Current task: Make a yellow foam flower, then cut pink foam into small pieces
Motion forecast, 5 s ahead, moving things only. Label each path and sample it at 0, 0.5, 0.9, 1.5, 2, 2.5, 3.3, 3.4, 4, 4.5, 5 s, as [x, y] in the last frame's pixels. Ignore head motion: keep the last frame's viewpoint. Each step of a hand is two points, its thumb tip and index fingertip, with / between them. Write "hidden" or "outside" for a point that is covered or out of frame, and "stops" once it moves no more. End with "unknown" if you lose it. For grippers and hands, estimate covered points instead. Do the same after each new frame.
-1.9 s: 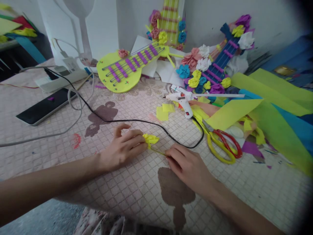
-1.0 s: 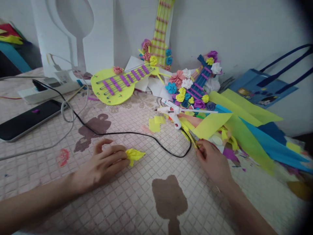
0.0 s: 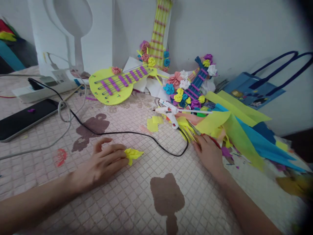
white hot glue gun: [169, 113] [169, 114] [177, 131] [166, 162] [161, 165] [156, 165] [157, 164] [157, 164] [171, 160] [172, 119] [171, 120]
left hand: [125, 162]/[130, 164] [123, 161]/[128, 162] [124, 157]/[128, 159] [125, 156]/[129, 154] [125, 157]/[127, 154] stops
right hand: [196, 142]/[196, 138] [167, 124]/[170, 122] [175, 147]/[181, 154] [169, 168]/[170, 172] [164, 173]/[164, 173] [160, 171]/[164, 175] [161, 170]/[165, 174] [161, 170]/[165, 174] [170, 169]/[172, 170] [172, 127]/[172, 126] [181, 133]/[184, 133]

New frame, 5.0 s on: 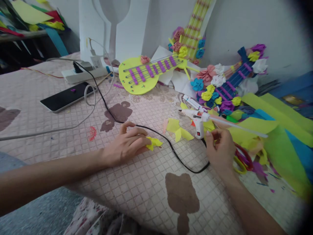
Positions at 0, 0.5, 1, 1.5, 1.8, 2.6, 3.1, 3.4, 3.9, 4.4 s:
yellow foam flower: [154, 143] [153, 143] [152, 144] [153, 144] [153, 144] [153, 144] [153, 144] [154, 145] [173, 124] [167, 111]
left hand: [148, 146]/[150, 145] [149, 146]/[150, 145] [150, 147]/[148, 143] [151, 145]/[149, 142] [151, 146]/[149, 143] [148, 144]/[151, 142] [148, 144]/[152, 143] [147, 147]/[152, 146] [165, 124]/[168, 123] [159, 112]/[160, 109]
right hand: [207, 134]/[210, 134] [159, 145]/[154, 141] [160, 146]/[156, 145] [156, 150]/[155, 146] [159, 147]/[156, 146] [158, 148]/[156, 146] [162, 149]/[159, 143] [180, 152]/[176, 148] [200, 142]/[200, 136] [190, 131]/[185, 127]

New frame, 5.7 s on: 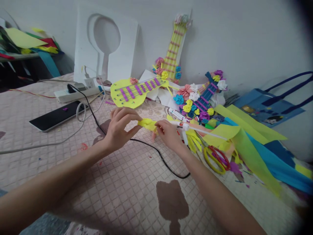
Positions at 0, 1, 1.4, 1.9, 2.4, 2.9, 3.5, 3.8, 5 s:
yellow foam flower: [146, 123] [145, 123] [146, 122] [148, 127] [160, 149] [161, 164] [157, 165] [156, 164] [155, 159]
small yellow foam squares: [153, 127] [152, 113] [152, 113] [152, 114] [157, 116] stops
left hand: [141, 124]/[140, 121] [140, 124]/[140, 121] [139, 124]/[139, 121] [141, 128]/[142, 124] [152, 150]/[156, 149] [149, 163]/[157, 169] [149, 166]/[157, 169] [150, 161]/[158, 155] [153, 158]/[152, 150]
right hand: [159, 128]/[154, 127] [154, 131]/[154, 131] [156, 132]/[153, 130] [153, 116]/[148, 113] [171, 141]/[163, 144] [165, 156]/[161, 151] [159, 165]/[156, 157] [160, 162]/[157, 155] [159, 160]/[158, 152]

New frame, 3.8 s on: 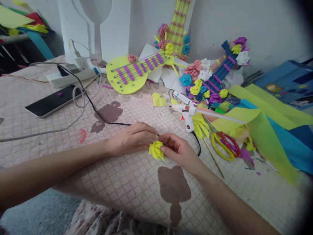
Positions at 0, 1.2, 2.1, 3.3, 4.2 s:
yellow foam flower: [156, 150] [155, 145] [157, 136] [155, 137] [155, 138]
wooden skewer: [212, 156] [212, 156] [217, 161] [188, 148] [184, 152]
left hand: [150, 147]/[159, 141] [153, 144]/[153, 136] [154, 134]/[156, 126] stops
right hand: [161, 148]/[158, 141] [161, 146]/[159, 138] [209, 141]/[207, 137] [174, 152]/[162, 146] [171, 155]/[161, 153]

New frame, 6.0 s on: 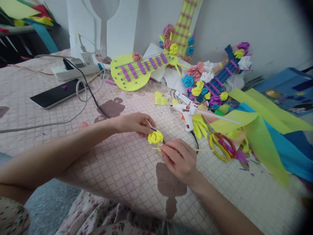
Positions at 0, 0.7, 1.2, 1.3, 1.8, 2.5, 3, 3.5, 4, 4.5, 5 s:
yellow foam flower: [156, 138] [157, 137] [160, 135] [160, 137] [160, 137] [152, 139] [148, 141] stops
wooden skewer: [183, 149] [184, 143] [186, 146] [186, 145] [188, 145] [181, 150] [177, 152] [176, 152] [176, 153] [174, 153] [173, 155]
left hand: [155, 132]/[156, 129] [166, 144]/[163, 131] [156, 135]/[163, 134] [156, 135]/[163, 134] [159, 138]/[157, 138] [150, 148]/[149, 146] [145, 151]/[145, 151] [142, 151]/[148, 152] [142, 150]/[145, 152] stops
right hand: [165, 152]/[159, 149] [168, 137]/[164, 137] [167, 139]/[164, 139] [167, 139]/[163, 138] [165, 141]/[163, 140] [157, 147]/[155, 148] [153, 151]/[152, 153] [152, 152]/[151, 152] stops

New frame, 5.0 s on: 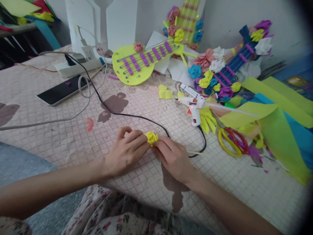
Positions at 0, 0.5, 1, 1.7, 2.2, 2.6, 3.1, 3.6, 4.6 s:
yellow foam flower: [152, 138] [152, 139] [149, 139] [148, 137] [147, 137] [147, 136] stops
white hot glue gun: [193, 106] [193, 106] [193, 106] [193, 106] [193, 104] [196, 125] [175, 144] [171, 144] [185, 148]
wooden skewer: [179, 150] [180, 151] [215, 164] [224, 157] [206, 139] stops
left hand: [146, 146]/[148, 147] [147, 145]/[148, 146] [144, 145]/[145, 146] [140, 142]/[143, 143] [138, 142]/[143, 142] [140, 140]/[143, 141] [139, 139]/[142, 140] stops
right hand: [156, 148]/[155, 148] [156, 148]/[155, 148] [198, 156]/[195, 156] [213, 135]/[215, 134] [186, 114]/[190, 114] [189, 139]/[193, 146] [175, 154]/[181, 158] [174, 152]/[180, 157] [183, 158]/[188, 163]

